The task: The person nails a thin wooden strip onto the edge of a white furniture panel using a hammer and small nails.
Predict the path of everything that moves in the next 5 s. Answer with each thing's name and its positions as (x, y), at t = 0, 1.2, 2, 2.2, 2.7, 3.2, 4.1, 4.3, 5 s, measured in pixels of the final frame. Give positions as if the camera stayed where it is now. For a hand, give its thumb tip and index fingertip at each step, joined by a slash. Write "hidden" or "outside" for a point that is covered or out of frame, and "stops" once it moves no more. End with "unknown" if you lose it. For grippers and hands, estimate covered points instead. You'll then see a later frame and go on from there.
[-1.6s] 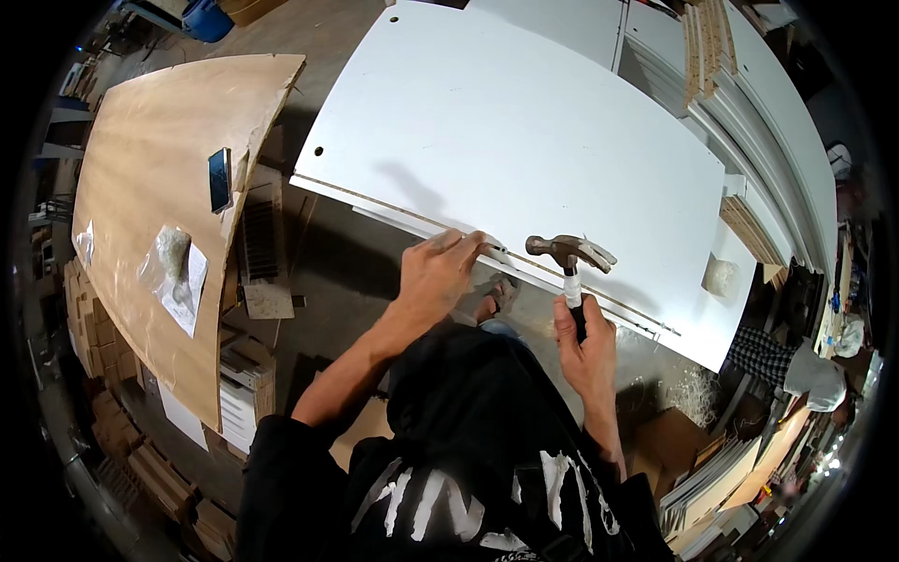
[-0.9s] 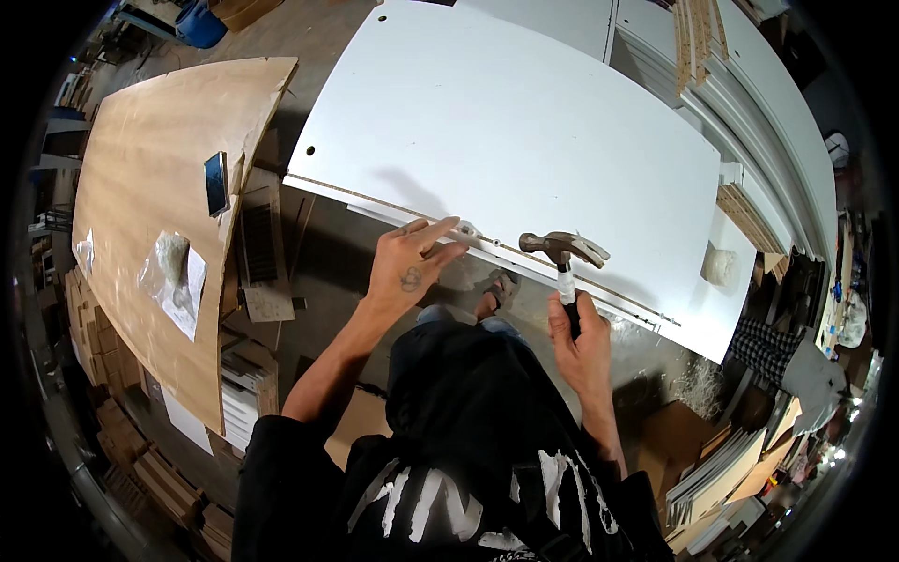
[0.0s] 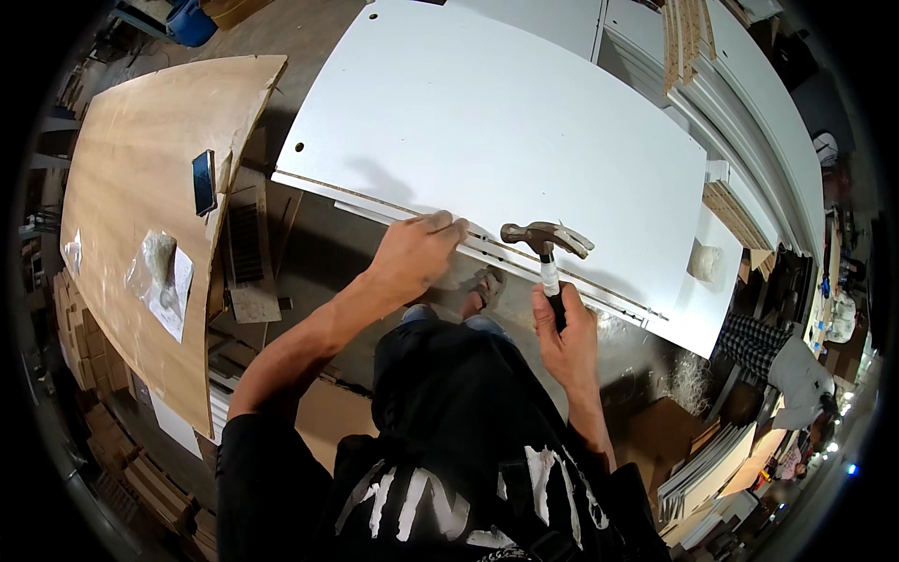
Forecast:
claw hammer: (548, 259) (558, 274) (617, 286) (692, 339) (667, 319) (680, 326) (825, 285) (819, 276) (783, 331)
white grooved furniture panel: (499, 148) (499, 148) (499, 148) (499, 148) (552, 162) (529, 230) (802, 177) (818, 179) (827, 240)
left hand: (452, 246)/(464, 223) (335, 265)/(354, 287) (451, 292)/(464, 225) (436, 296)/(452, 227) (269, 162)/(262, 159) (261, 204)/(257, 230) (639, 4)/(608, 24) (683, 42)/(655, 63) (572, 155)/(574, 158)
right hand: (537, 295)/(542, 298) (512, 287)/(523, 280) (588, 300)/(595, 303) (666, 337)/(669, 330) (646, 318)/(645, 313) (662, 331)/(656, 335) (811, 282)/(810, 279) (807, 268)/(810, 264) (780, 318)/(780, 311)

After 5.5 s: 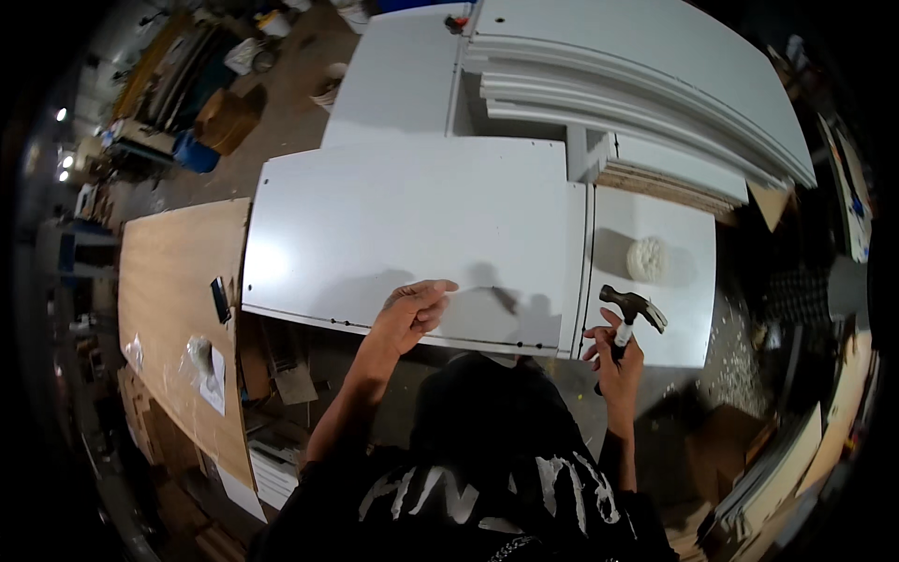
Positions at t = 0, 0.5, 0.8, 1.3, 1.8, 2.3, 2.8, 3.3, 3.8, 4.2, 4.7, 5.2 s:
claw hammer: (627, 323) (601, 408) (617, 417) (661, 407) (580, 374) (576, 349) (557, 353) (578, 363) (619, 399) (624, 396) stops
small white fasteners: hidden (471, 340) hidden hidden hidden (415, 387) (417, 383) (479, 377) (533, 339) hidden hidden hidden
left hand: (437, 281)/(451, 290) (467, 324)/(475, 331) (515, 337)/(507, 334) (518, 348)/(514, 334) (497, 336)/(492, 331) (407, 379)/(419, 384) (409, 374)/(422, 380) (469, 371)/(488, 372) (532, 336)/(536, 334) (535, 338)/(536, 334) (527, 339)/(527, 331) (532, 344)/(534, 336)
right hand: (601, 333)/(602, 314) (571, 407)/(577, 393) (590, 418)/(593, 404) (636, 411)/(636, 402) (567, 402)/(580, 390) (568, 382)/(585, 358) (553, 382)/(565, 361) (570, 390)/(580, 373) (605, 421)/(610, 412) (611, 416)/(614, 406) (615, 414)/(620, 403) (614, 412)/(620, 400)

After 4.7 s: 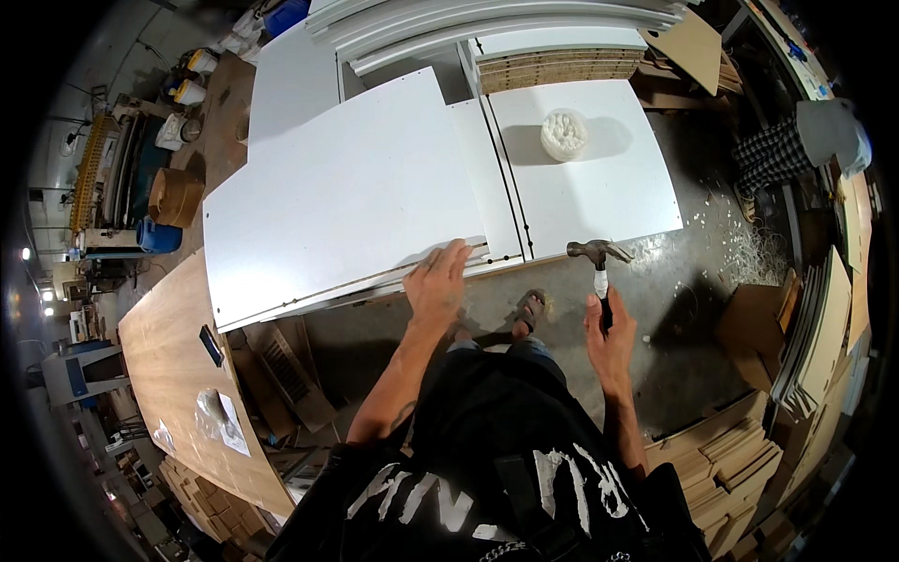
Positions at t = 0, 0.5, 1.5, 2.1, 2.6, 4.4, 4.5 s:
claw hammer: (600, 271) (597, 269) (547, 254) (500, 249) (481, 263) (444, 287) (445, 288)
small white fasteners: hidden hidden hidden (374, 338) (306, 315) hidden hidden
left hand: (464, 251)/(459, 242) (469, 254)/(466, 244) (386, 333)/(407, 322) (363, 336)/(381, 329) (296, 317)/(305, 310) (310, 307)/(312, 297) (309, 307)/(311, 298)
right hand: (592, 296)/(596, 286) (590, 295)/(594, 283) (526, 277)/(531, 244) (516, 273)/(516, 247) (472, 292)/(481, 287) (430, 318)/(444, 296) (430, 318)/(444, 297)

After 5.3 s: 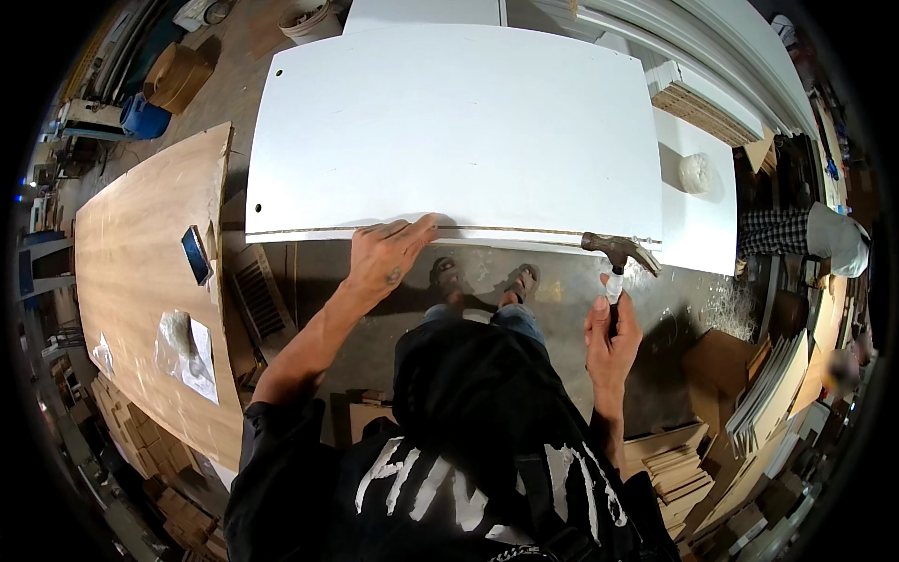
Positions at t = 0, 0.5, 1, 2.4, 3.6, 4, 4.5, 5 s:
claw hammer: (617, 271) (508, 238) (467, 236) (564, 241) (507, 233) (481, 216) (494, 229) (496, 234)
left hand: (431, 236)/(429, 218) (368, 261)/(382, 266) (360, 301)/(369, 295) (412, 232)/(404, 224) (416, 235)/(408, 216) stops
right hand: (600, 298)/(601, 279) (499, 274)/(507, 244) (487, 266)/(493, 245) (555, 273)/(558, 260) (505, 268)/(516, 243) (480, 253)/(490, 233) (493, 264)/(503, 243) (495, 270)/(506, 245)

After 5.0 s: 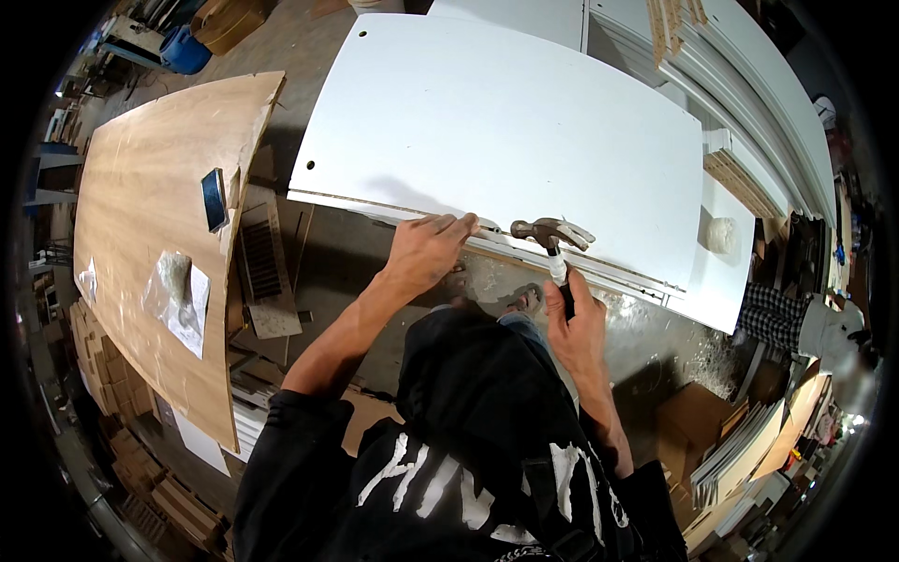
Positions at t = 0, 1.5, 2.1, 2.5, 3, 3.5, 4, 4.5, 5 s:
claw hammer: (553, 251) (549, 253) (551, 252) (547, 250) (531, 235) (541, 241) (545, 261) (509, 233) (508, 239)
left hand: (463, 236)/(472, 218) (472, 228)/(473, 217) (473, 229)/(472, 218) (474, 233)/(473, 215) (472, 231)/(472, 219) (460, 236)/(468, 217) (431, 228)/(436, 238) (388, 269)/(401, 266) (395, 262)/(408, 274)
right hand: (547, 285)/(558, 264) (542, 286)/(553, 265) (543, 285)/(554, 266) (541, 283)/(552, 263) (528, 270)/(538, 250) (536, 276)/(546, 256) (525, 278)/(537, 249) (518, 269)/(531, 258) (517, 274)/(530, 262)

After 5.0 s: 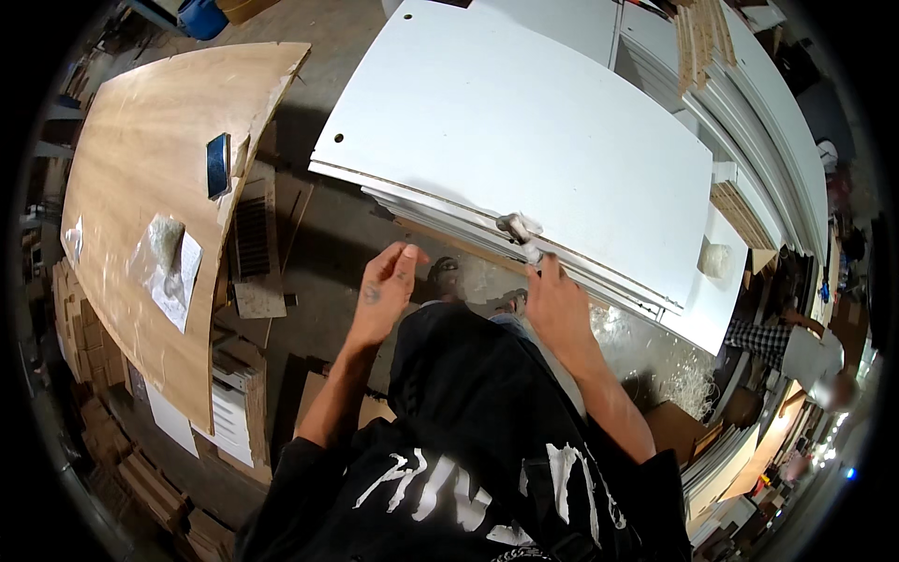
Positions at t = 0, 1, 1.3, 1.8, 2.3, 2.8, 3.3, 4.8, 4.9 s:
claw hammer: (524, 239) (671, 303) (700, 321) (656, 300) (650, 328) (667, 346) (800, 308) (822, 240) (814, 256)
white grooved furniture panel: (528, 140) (528, 140) (528, 140) (531, 153) (539, 172) (546, 191) (731, 150) (791, 139) (794, 139)
left hand: (411, 250)/(421, 264) (476, 269)/(486, 214) (419, 224)/(416, 193) (295, 166)/(286, 157) (297, 151)/(299, 132) (377, 125)/(373, 113) (534, 6)/(503, 31) (667, 1)/(639, 15) (638, 7)/(632, 27)
right hand: (530, 274)/(543, 264) (643, 306)/(636, 306) (675, 320)/(680, 309) (640, 308)/(645, 305) (636, 333)/(633, 336) (656, 347)/(651, 350) (785, 305)/(780, 308) (813, 241)/(815, 244) (809, 251)/(811, 254)

